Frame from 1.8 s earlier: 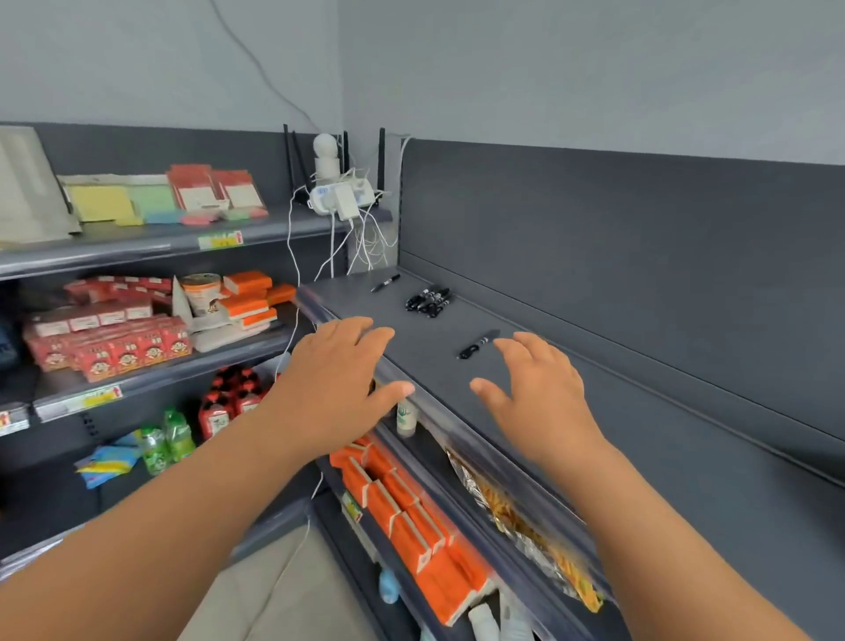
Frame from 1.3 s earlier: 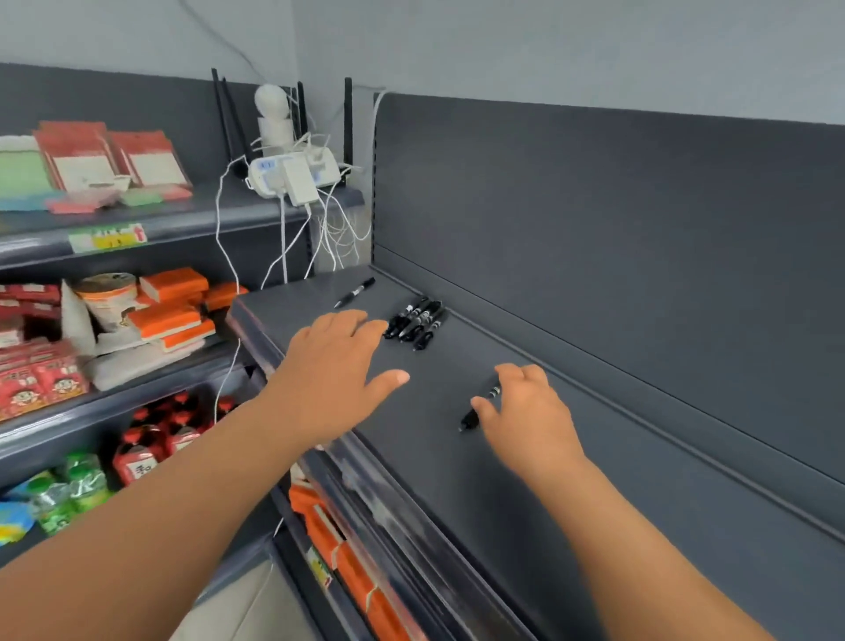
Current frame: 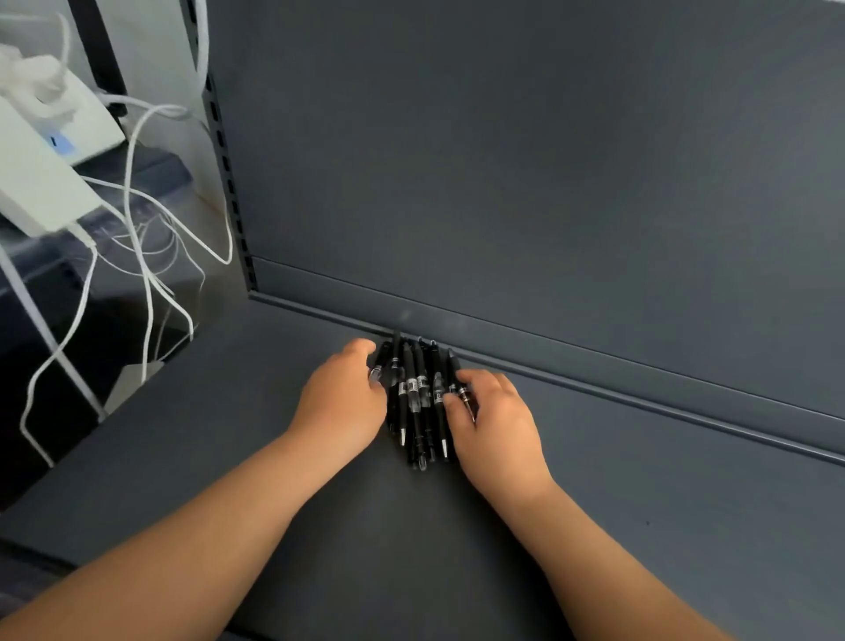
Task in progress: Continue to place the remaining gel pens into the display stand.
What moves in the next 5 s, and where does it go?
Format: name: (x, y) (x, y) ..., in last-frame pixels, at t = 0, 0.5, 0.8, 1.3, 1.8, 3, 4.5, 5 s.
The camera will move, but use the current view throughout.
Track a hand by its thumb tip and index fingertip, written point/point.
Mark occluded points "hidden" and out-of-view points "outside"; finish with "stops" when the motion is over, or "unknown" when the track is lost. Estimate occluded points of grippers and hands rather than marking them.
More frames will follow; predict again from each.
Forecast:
bunch of black gel pens: (420, 400) (421, 397) (423, 399) (430, 400) (532, 395) hidden hidden hidden
left hand: (372, 372)/(369, 336) (428, 386)/(394, 367) (416, 392)/(405, 379) (401, 382)/(393, 389) (556, 394)/(550, 383) unknown
right hand: (450, 388)/(457, 364) (429, 407)/(450, 368) (439, 412)/(451, 372) (469, 421)/(472, 372) (616, 438)/(634, 389) unknown

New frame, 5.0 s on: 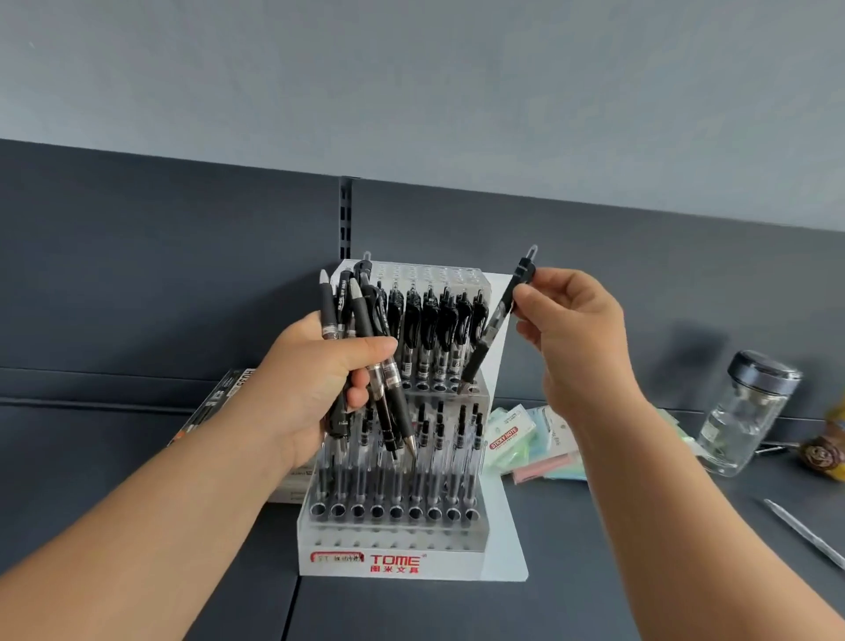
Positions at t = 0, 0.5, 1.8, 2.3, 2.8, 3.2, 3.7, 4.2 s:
bunch of black gel pens: (362, 354) (362, 350) (363, 340) (337, 346) (272, 325) (219, 350) (247, 383) (238, 384)
black gel pen: (499, 317) (466, 340) hidden hidden hidden hidden hidden hidden
black gel pen: hidden hidden (394, 359) (369, 366) (323, 332) (330, 332) (361, 300) (329, 306)
left hand: (399, 344)/(376, 333) (399, 345)/(380, 329) (406, 331)/(398, 323) (378, 330)/(372, 325) (323, 302)/(317, 302) (274, 327)/(258, 325) (269, 366)/(284, 366) (261, 364)/(277, 364)
right hand: (517, 288)/(525, 275) (468, 328)/(471, 320) (498, 292)/(500, 285) (480, 327)/(485, 324) (349, 373)/(348, 363) (378, 336)/(376, 317) (380, 261)/(372, 262) (344, 273)/(336, 273)

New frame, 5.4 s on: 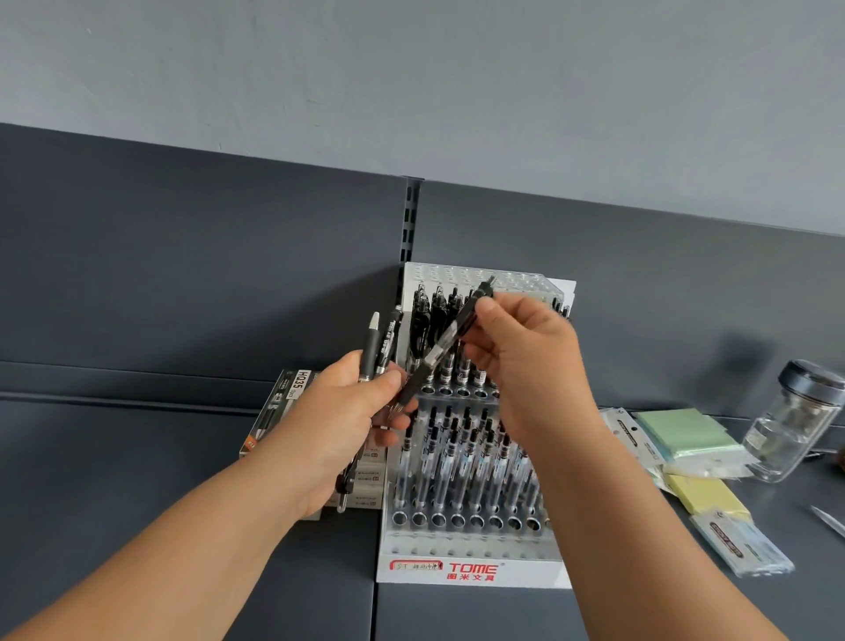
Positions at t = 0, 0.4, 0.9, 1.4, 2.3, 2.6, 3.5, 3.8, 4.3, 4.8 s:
bunch of black gel pens: (370, 383) (353, 371) (363, 355) (399, 366) hidden hidden hidden hidden hidden hidden
black gel pen: (440, 349) (449, 321) (443, 343) hidden hidden hidden hidden hidden hidden hidden
black gel pen: hidden hidden hidden (424, 348) (464, 329) (457, 346) hidden hidden hidden hidden
black gel pen: hidden hidden hidden hidden (361, 399) (364, 399) (465, 336) (498, 322) (482, 350) (494, 353)
left hand: (397, 373)/(410, 372) (374, 360)/(387, 360) (377, 368)/(382, 381) (417, 379)/(426, 392) (395, 360)/(401, 381) (379, 363)/(392, 379) (416, 369)/(413, 359) (446, 402)/(427, 371) (451, 443)/(427, 376) (460, 444)/(424, 371)
right hand: (479, 302)/(472, 305) (461, 284)/(456, 278) (442, 323)/(444, 320) (420, 331)/(433, 334) (473, 291)/(469, 285) (458, 325)/(461, 326) (498, 322)/(511, 325) (523, 285)/(523, 287) (482, 321)/(482, 326) (498, 331)/(502, 333)

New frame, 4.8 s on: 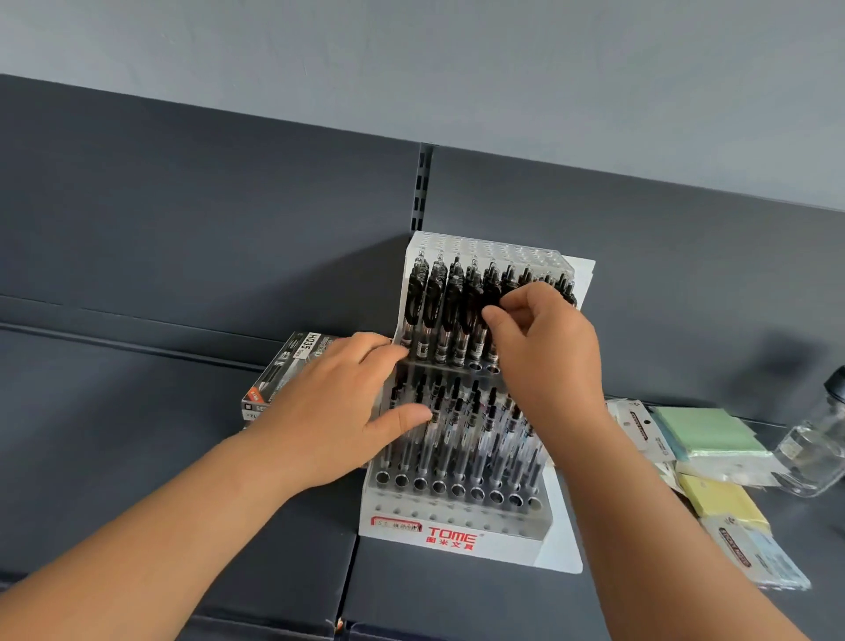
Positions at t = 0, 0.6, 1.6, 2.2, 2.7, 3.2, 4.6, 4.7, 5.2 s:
left hand: (433, 408)/(415, 337) (107, 454)/(75, 351) outside outside outside outside outside outside outside
right hand: (491, 301)/(497, 304) (205, 427)/(236, 360) outside outside outside outside outside outside outside

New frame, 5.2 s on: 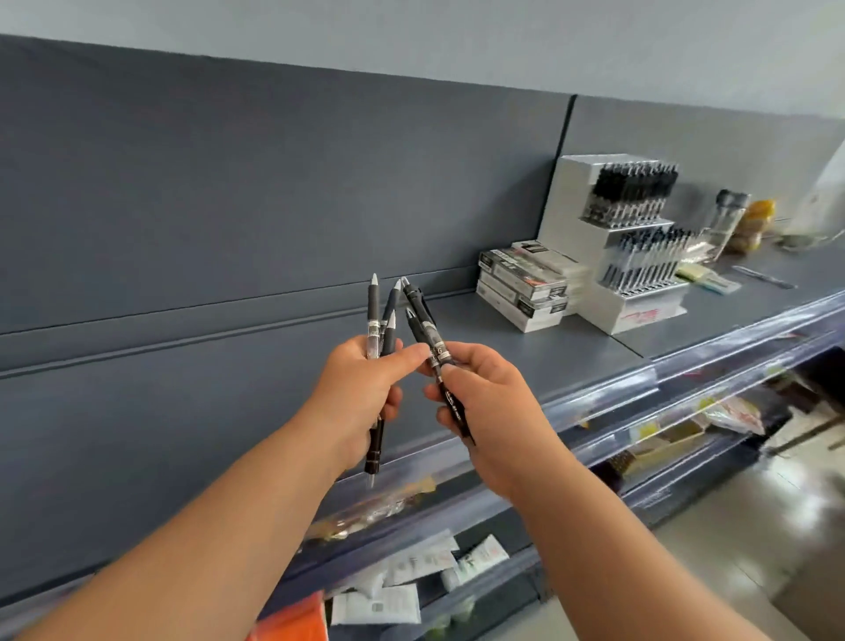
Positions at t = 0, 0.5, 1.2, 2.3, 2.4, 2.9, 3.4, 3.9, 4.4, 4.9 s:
small bunch of black gel pens: (396, 359) (647, 348) (679, 246) (639, 192) (635, 193) (635, 194) (641, 188) (630, 178) (632, 184) (634, 204)
black gel pen: hidden hidden hidden (680, 165) (673, 171) (656, 192) hidden hidden hidden hidden
black gel pen: hidden hidden hidden hidden hidden hidden hidden (674, 173) (684, 177) (695, 166)
left hand: (423, 345)/(407, 346) (689, 346)/(667, 331) (708, 246)/(699, 229) (660, 183)/(651, 181) (659, 183)/(647, 182) (657, 187)/(650, 185) (662, 176)/(656, 172) (647, 167)/(649, 160) (652, 177)/(651, 168) (653, 186)/(652, 190)
right hand: (439, 371)/(425, 352) (687, 376)/(677, 356) (702, 228)/(695, 224) (683, 149)/(682, 151) (676, 154)/(673, 157) (656, 185)/(656, 192) (682, 171)/(686, 173) (680, 190)/(683, 183) (694, 186)/(704, 172) (699, 149)/(706, 144)

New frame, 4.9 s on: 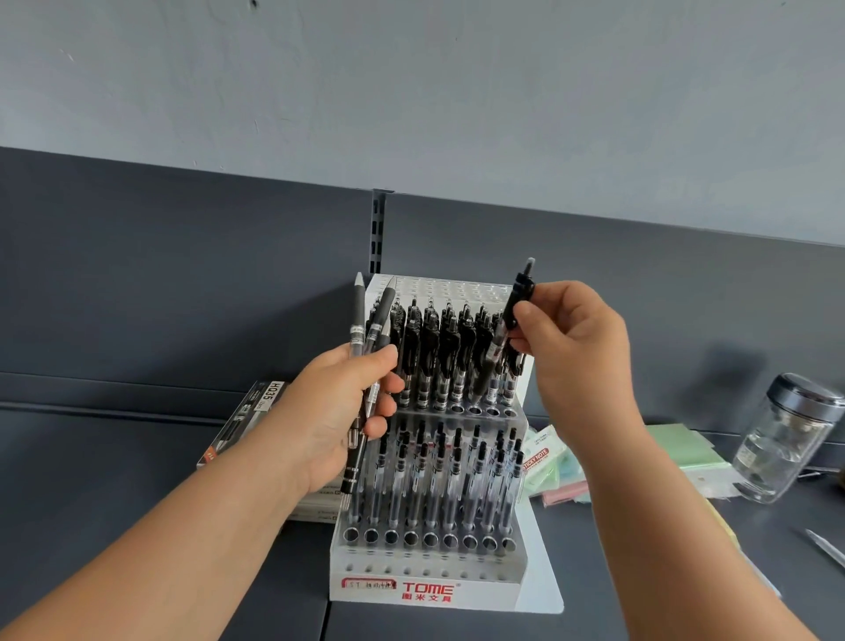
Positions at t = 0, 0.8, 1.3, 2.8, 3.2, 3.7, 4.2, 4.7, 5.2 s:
small bunch of black gel pens: (364, 377) (372, 382) (411, 399) (372, 379) (376, 379) (413, 387) hidden hidden hidden
black gel pen: (503, 333) (476, 363) hidden hidden hidden hidden hidden hidden hidden
black gel pen: hidden hidden (460, 363) (498, 340) (493, 364) hidden hidden hidden hidden
black gel pen: hidden hidden hidden hidden hidden hidden (456, 378) (526, 361) (506, 365)
black gel pen: hidden hidden hidden hidden hidden hidden (380, 342) (401, 337) (404, 350)
left hand: (398, 353)/(399, 359) (408, 354)/(410, 369) (458, 402)/(454, 408) (407, 356)/(418, 372) (410, 355)/(421, 373) (458, 380)/(459, 403) (410, 365)/(416, 352) (424, 335)/(421, 349) (403, 367)/(410, 389)
right hand: (520, 301)/(518, 296) (473, 353)/(472, 357) (481, 325)/(472, 323) (515, 320)/(508, 324) (498, 350)/(494, 358) (453, 339)/(452, 335) (522, 395)/(519, 382) (519, 337)/(511, 332) (509, 352)/(509, 349)

